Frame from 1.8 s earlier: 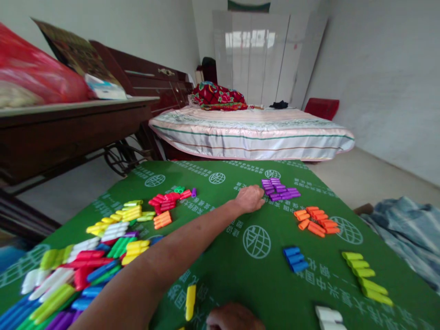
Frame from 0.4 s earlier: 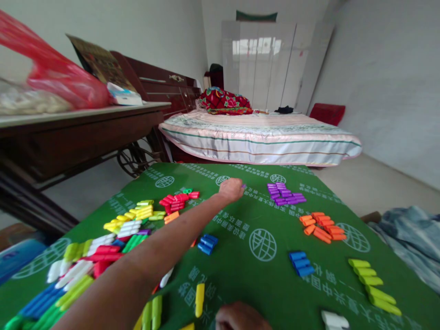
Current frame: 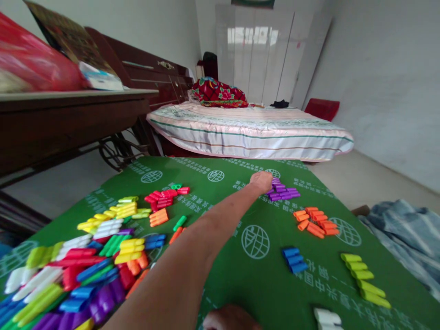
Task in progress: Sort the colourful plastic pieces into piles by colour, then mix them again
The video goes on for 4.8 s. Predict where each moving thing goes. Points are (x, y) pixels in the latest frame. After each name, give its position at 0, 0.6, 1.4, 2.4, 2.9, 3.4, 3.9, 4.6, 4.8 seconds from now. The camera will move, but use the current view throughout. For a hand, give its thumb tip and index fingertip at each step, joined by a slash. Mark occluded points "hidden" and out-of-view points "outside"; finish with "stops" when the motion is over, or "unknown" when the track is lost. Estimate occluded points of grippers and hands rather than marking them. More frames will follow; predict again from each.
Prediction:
bunch of three yellow plastic pieces: (131, 250) (130, 262) (130, 279) (224, 250) (267, 230) (269, 219) stops
pair of yellow plastic pieces: (181, 319) (181, 319) (181, 319) (181, 319) (181, 319) (181, 319) (181, 319) (180, 329) (188, 316)
left hand: (271, 184)/(269, 183) (219, 199)/(217, 200) (98, 300)/(120, 278) (214, 251)/(218, 254) (258, 229)/(261, 231) (261, 217)/(265, 217) (245, 218)/(245, 220) outside/(199, 303) outside/(200, 300)

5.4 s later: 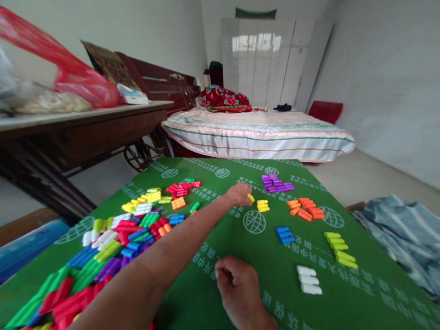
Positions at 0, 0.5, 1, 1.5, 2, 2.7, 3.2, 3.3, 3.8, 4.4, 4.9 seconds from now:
bunch of blue plastic pieces: (207, 222) (207, 222) (207, 222) (207, 222) (208, 225) (254, 220) (274, 223) stops
pair of orange plastic pieces: (194, 218) (194, 218) (194, 218) (194, 218) (194, 218) (194, 218) (194, 218) (194, 218) (195, 219) (196, 220) (217, 217)
left hand: (249, 205)/(250, 196) (252, 202)/(252, 201) (230, 203)/(232, 198) (186, 220)/(188, 220) (200, 232)/(211, 221) (252, 227)/(250, 222) (273, 230)/(268, 225) (274, 231)/(269, 225) (218, 216)/(218, 213) (194, 223)/(190, 221) (217, 222)/(215, 219)

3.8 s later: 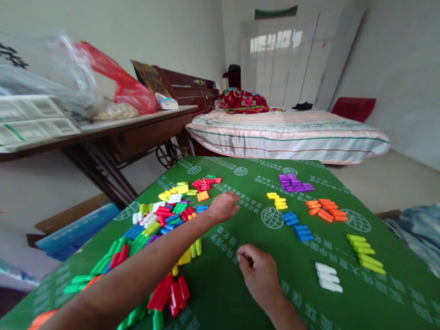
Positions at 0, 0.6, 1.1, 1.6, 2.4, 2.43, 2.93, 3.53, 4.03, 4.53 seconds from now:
pair of orange plastic pieces: (218, 208) (219, 209) (237, 208) (322, 214) (323, 225) stops
small bunch of orange plastic pieces: (194, 216) (194, 216) (194, 216) (194, 216) (194, 219) (194, 220) (193, 222) (200, 224) (287, 212) (325, 221)
left hand: (238, 207)/(238, 205) (216, 212)/(213, 210) (237, 213)/(235, 210) (315, 217)/(317, 215) (262, 209)/(260, 208) (253, 209)/(251, 209) (185, 239)/(187, 242) (196, 228)/(195, 227) (284, 212)/(283, 213) (320, 217)/(320, 214)

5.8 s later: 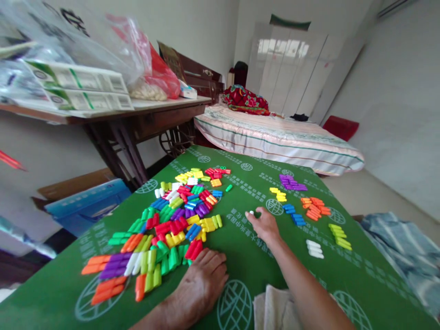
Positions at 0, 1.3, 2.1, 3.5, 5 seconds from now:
white plastic piece: (251, 213) (313, 254) (316, 261) (316, 261) hidden
pair of lime green plastic pieces: (217, 222) (217, 222) (215, 224) (277, 248) hidden
left hand: (226, 274)/(227, 275) (220, 274)/(220, 275) (220, 273)/(219, 278) (221, 265)/(223, 266) (221, 272)/(221, 275)
right hand: (248, 213)/(252, 212) (306, 268)/(303, 258) (218, 233)/(211, 213) (276, 254)/(274, 237) (307, 247)/(300, 240)

